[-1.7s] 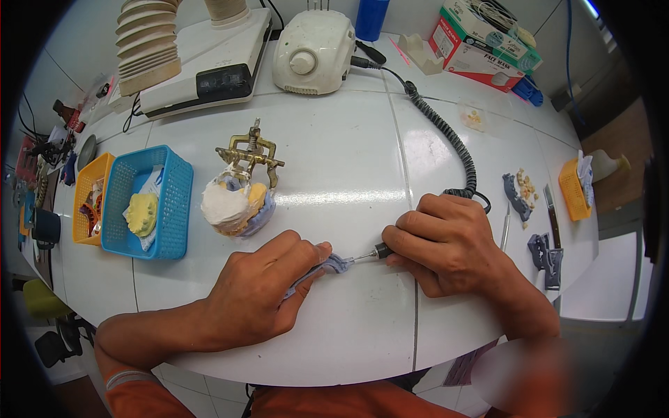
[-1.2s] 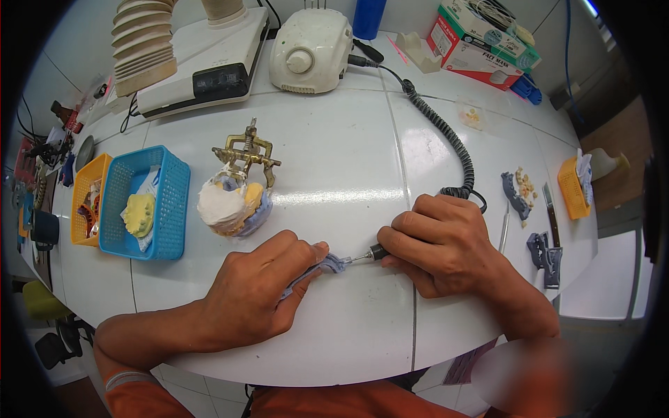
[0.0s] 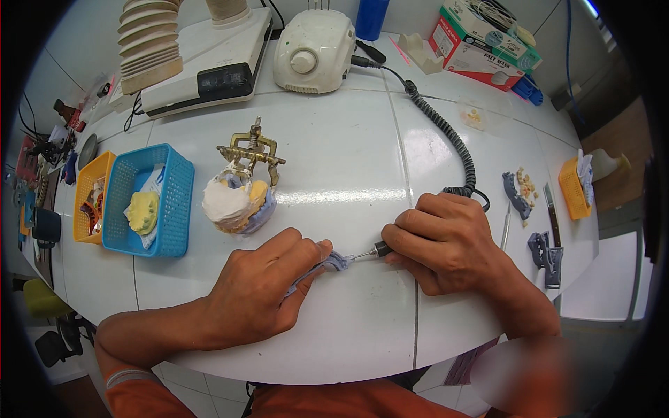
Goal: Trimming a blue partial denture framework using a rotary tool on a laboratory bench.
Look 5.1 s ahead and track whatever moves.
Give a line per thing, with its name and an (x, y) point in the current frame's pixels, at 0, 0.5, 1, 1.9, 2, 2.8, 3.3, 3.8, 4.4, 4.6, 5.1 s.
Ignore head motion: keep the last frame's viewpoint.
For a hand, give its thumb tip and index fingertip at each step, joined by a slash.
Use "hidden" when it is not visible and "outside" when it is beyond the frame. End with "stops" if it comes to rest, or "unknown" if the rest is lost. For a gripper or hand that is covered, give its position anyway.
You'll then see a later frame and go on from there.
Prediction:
blue partial denture framework: (317, 269) (316, 269) (316, 269) (318, 270) (318, 270) (323, 248) (328, 233) (306, 261) (325, 259) (328, 266) (328, 277)
black rotary handpiece with coiled cord: (415, 236) (414, 236) hidden hidden hidden (504, 145) (505, 127) (493, 127) (455, 181) (452, 216) (453, 237)
left hand: (311, 276)/(321, 252) (310, 276)/(322, 251) (309, 276)/(321, 252) (307, 278)/(320, 253) (307, 279)/(321, 252) (309, 271)/(326, 234) (295, 270)/(338, 250) (312, 269)/(314, 247) (317, 271)/(325, 243) (326, 286)/(331, 250) (327, 295)/(333, 268)

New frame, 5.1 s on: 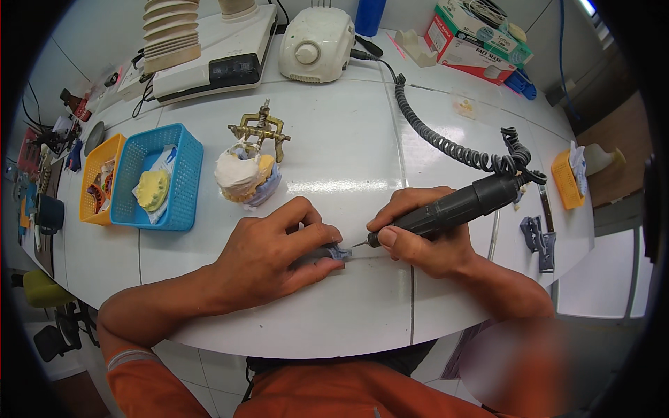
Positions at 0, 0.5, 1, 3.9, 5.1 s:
black rotary handpiece with coiled cord: (445, 211) (444, 210) (441, 211) (443, 229) (444, 230)
right hand: (376, 236)/(378, 231) (367, 236)/(375, 236) (365, 239)/(372, 237) (370, 247)/(368, 236) (370, 248)/(370, 241)

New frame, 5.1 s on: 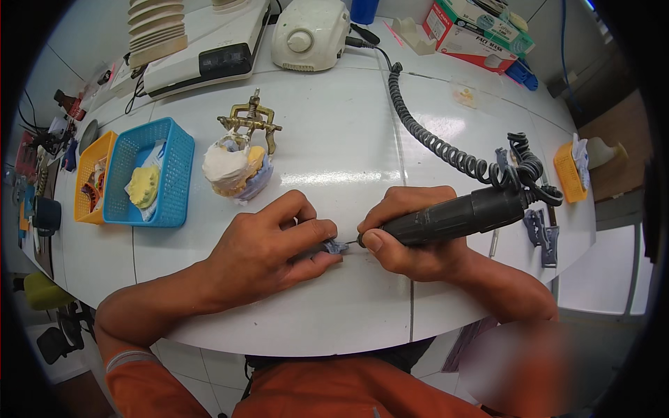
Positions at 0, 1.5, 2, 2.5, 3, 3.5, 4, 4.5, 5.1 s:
blue partial denture framework: (328, 247) (328, 244) (327, 243) (327, 231) (317, 217) (318, 214) (311, 212) (295, 218) (301, 216)
black rotary handpiece with coiled cord: (444, 219) (442, 219) (442, 217) (461, 161) (466, 141) (463, 136) stops
left hand: (322, 265)/(330, 236) (322, 260)/(328, 233) (321, 260)/(326, 232) (312, 252)/(328, 226) (294, 224)/(325, 209) (301, 228)/(319, 212) (304, 229)/(316, 209) (300, 226)/(304, 208) (302, 220)/(302, 201)
right hand: (367, 238)/(367, 230) (366, 236)/(365, 228) (365, 235)/(364, 227) (412, 164)/(397, 175) (430, 131)/(408, 145) (425, 131)/(406, 144) (418, 134)/(402, 146) stops

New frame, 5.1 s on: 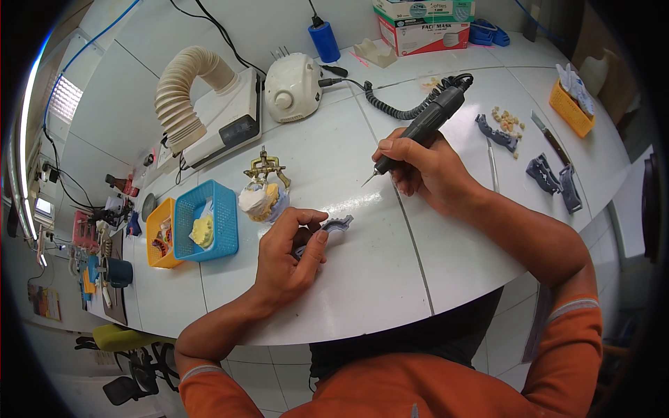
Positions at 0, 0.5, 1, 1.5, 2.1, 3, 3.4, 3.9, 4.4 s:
blue partial denture framework: (322, 231) (328, 228) (324, 245) stops
black rotary handpiece with coiled cord: (421, 130) (418, 140) (424, 201) (428, 216) (427, 219) stops
left hand: (322, 233)/(320, 220) (320, 234)/(334, 221) (334, 250)/(335, 230) stops
right hand: (381, 142)/(382, 156) (374, 167)/(378, 176) (381, 227)/(367, 213) (388, 240)/(368, 224) (388, 240)/(368, 226) (388, 240)/(368, 226) (387, 240)/(368, 226) (387, 240)/(367, 226) (384, 242)/(363, 227)

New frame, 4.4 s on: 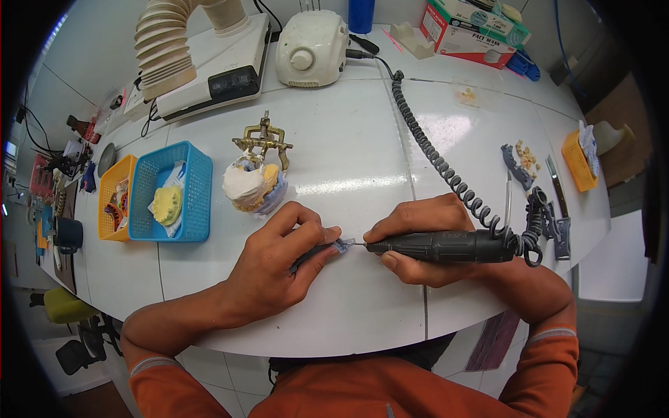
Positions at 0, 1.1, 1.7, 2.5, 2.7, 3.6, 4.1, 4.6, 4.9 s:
blue partial denture framework: (320, 249) (320, 249) (321, 249) (317, 236) (316, 231) (315, 219) (335, 234) (336, 249) (337, 246)
black rotary handpiece with coiled cord: (442, 247) (443, 246) (445, 243) (461, 174) stops
left hand: (330, 254)/(336, 235) (329, 254)/(336, 236) (329, 253)/(336, 235) (295, 254)/(336, 240) (305, 254)/(335, 242) (314, 244)/(322, 213) (338, 286)/(342, 221) (338, 292)/(339, 244) (342, 298)/(336, 245)
right hand: (393, 259)/(372, 237) (395, 259)/(374, 237) (395, 256)/(377, 235) (420, 179)/(393, 173) (415, 182)/(388, 177) (413, 179)/(388, 175) (416, 180)/(390, 174) (423, 184)/(394, 176) (425, 185)/(399, 178)

